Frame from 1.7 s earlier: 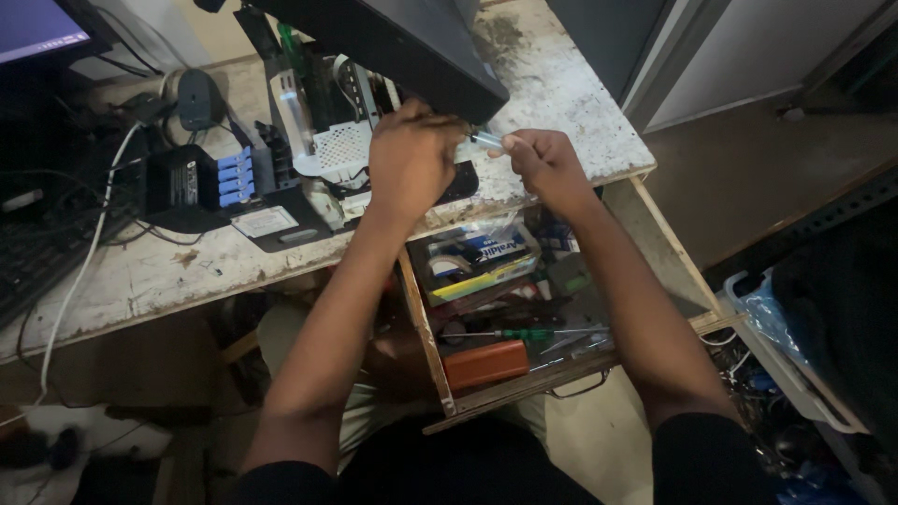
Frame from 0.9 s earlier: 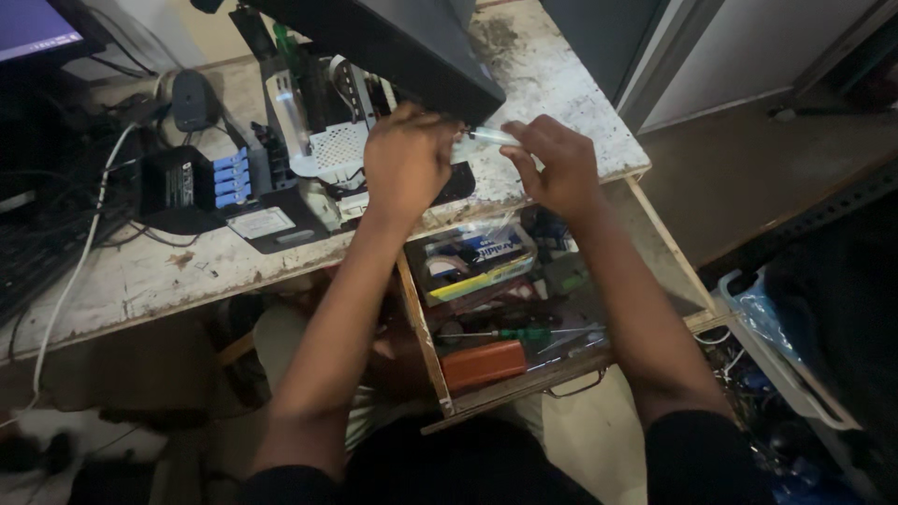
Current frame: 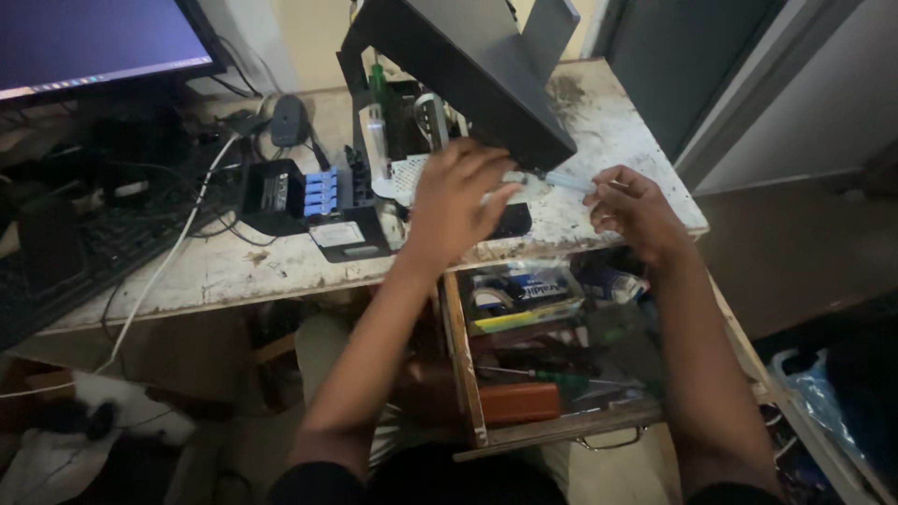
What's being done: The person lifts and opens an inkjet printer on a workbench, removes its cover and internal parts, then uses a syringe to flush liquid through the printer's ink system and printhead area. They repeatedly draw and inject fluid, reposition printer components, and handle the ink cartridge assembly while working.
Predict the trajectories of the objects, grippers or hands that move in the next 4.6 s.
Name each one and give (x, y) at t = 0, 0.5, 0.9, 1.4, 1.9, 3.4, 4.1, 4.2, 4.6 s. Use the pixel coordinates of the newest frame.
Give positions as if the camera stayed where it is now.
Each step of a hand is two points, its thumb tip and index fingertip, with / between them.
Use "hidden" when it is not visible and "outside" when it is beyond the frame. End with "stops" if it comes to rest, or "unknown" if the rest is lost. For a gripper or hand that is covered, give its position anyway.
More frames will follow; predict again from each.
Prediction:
black ink tank unit with blue caps: (300, 198) (300, 198) (300, 198) (314, 193) (320, 190) (289, 197) stops
left hand: (511, 185)/(506, 166) (422, 174)/(415, 146) (381, 181)/(351, 136) (314, 177)/(282, 147) (330, 161)/(275, 144) (272, 190)/(262, 185) (279, 195)/(271, 179) (279, 194)/(271, 178) (285, 194)/(280, 176)
right hand: (598, 187)/(598, 183) (601, 187)/(600, 188) (599, 185)/(598, 186) (598, 185)/(597, 186) (597, 184)/(598, 186) (597, 188)/(605, 193) (599, 190)/(617, 198) stops

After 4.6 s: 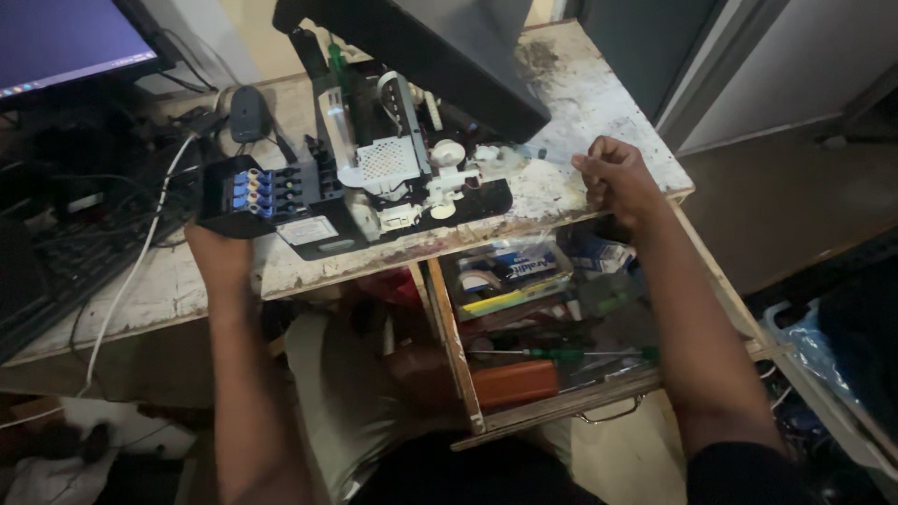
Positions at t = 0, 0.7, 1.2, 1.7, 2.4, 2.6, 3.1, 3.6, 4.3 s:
left hand: (250, 193)/(242, 175) (252, 193)/(241, 175) (251, 196)/(241, 179) (249, 199)/(235, 187) (396, 241)/(381, 230) (396, 221)/(382, 215) (384, 236)/(390, 201) (384, 206)/(371, 154) (389, 199)/(388, 135)
right hand: (577, 160)/(598, 167) (578, 158)/(611, 167) (581, 156)/(619, 162) (593, 150)/(614, 160) (611, 135)/(607, 162) (607, 134)/(601, 162) stops

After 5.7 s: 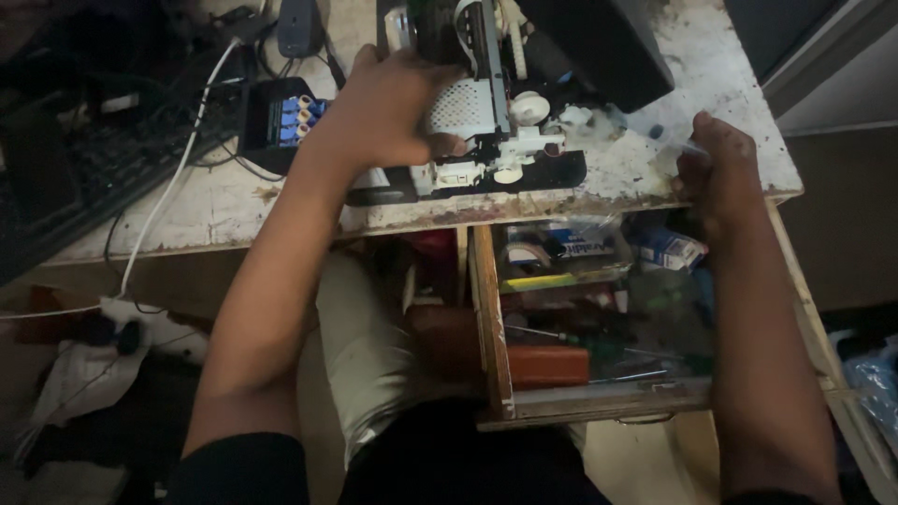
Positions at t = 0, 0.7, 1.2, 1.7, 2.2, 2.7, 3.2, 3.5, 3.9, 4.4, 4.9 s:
clear plastic syringe: (658, 133) (658, 132) (654, 132) (648, 145) (647, 158) (643, 149) (646, 129) (647, 132) stops
printhead carriage with white perforated cover: (459, 109) (460, 108) (457, 111) (457, 111) (457, 111) (457, 111) (456, 104) (462, 104) (455, 52) (460, 98) (457, 101)
left hand: (457, 155)/(459, 70) (449, 151)/(461, 74) (443, 73)/(447, 47) unknown
right hand: (704, 115)/(693, 141) (700, 117)/(701, 143) (695, 117)/(688, 135) (703, 121)/(683, 151) (703, 127)/(677, 162) (700, 123)/(677, 158) (698, 102)/(660, 142) (698, 106)/(664, 131) (696, 108)/(661, 141) stops

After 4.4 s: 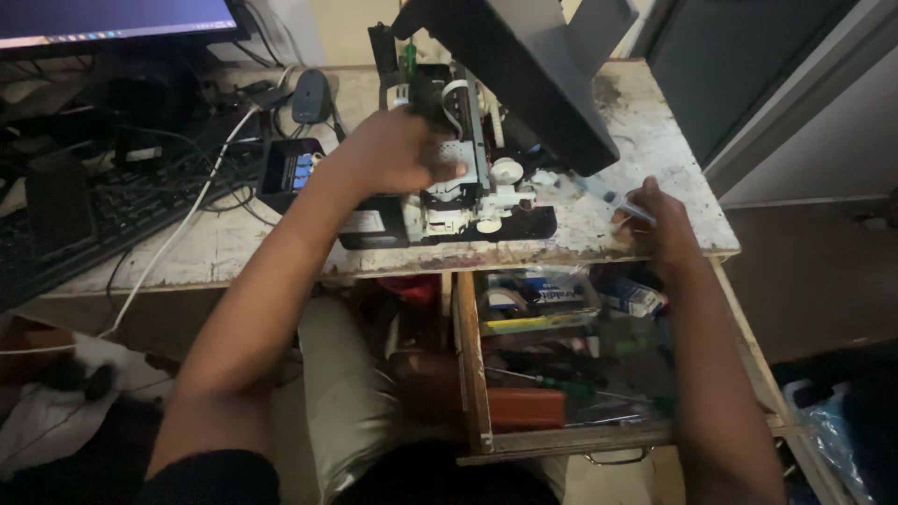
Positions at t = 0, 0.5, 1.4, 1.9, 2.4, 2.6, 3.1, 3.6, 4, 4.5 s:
printhead carriage with white perforated cover: (449, 161) (446, 163) (447, 154) (448, 142) (445, 141) (444, 140) (445, 142) (444, 135) (446, 135) (448, 143)
left hand: (462, 170)/(439, 153) (456, 185)/(449, 134) (448, 182)/(445, 123) (447, 171)/(443, 121) (480, 212)/(443, 151) (490, 209)/(444, 143) (484, 209)/(446, 141) (514, 206)/(500, 162) (502, 190)/(495, 163) (455, 127)/(442, 132)

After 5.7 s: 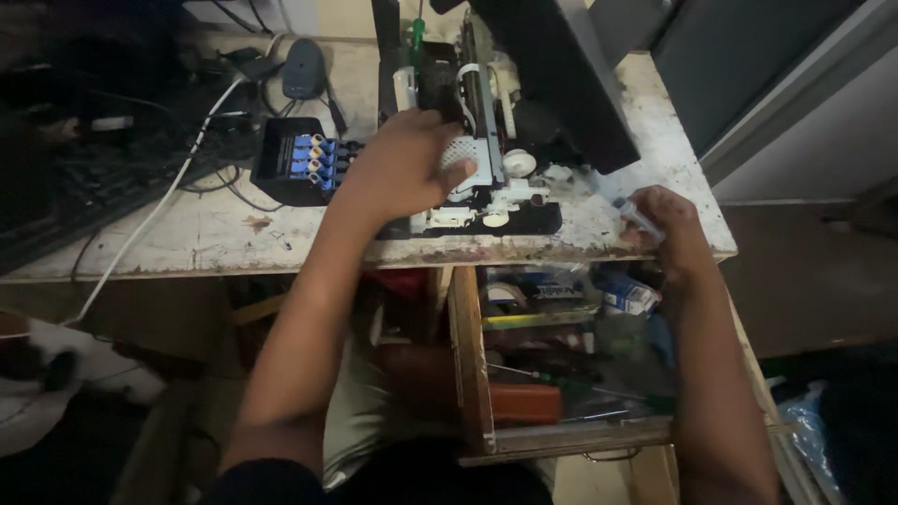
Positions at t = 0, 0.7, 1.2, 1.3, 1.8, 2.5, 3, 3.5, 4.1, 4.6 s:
clear plastic syringe: (623, 205) (602, 208) (615, 194) (616, 194) (614, 194) (608, 199) (605, 200) (666, 171) (618, 191) (591, 194)
left hand: (467, 162)/(456, 136) (449, 164)/(450, 129) (458, 185)/(454, 128) (458, 186)/(458, 127) (456, 194)/(458, 126) (570, 182)/(567, 165) (560, 184)/(573, 174) (556, 179)/(572, 174) (565, 179)/(573, 171) (566, 176)/(573, 166)
right hand: (654, 189)/(633, 203) (612, 230)/(602, 226) (625, 203)/(623, 206) (624, 200)/(622, 202) (624, 201)/(620, 204) (618, 210)/(621, 216) (627, 210)/(615, 222) (678, 194)/(671, 195) (642, 215)/(621, 205) (596, 225)/(588, 223)

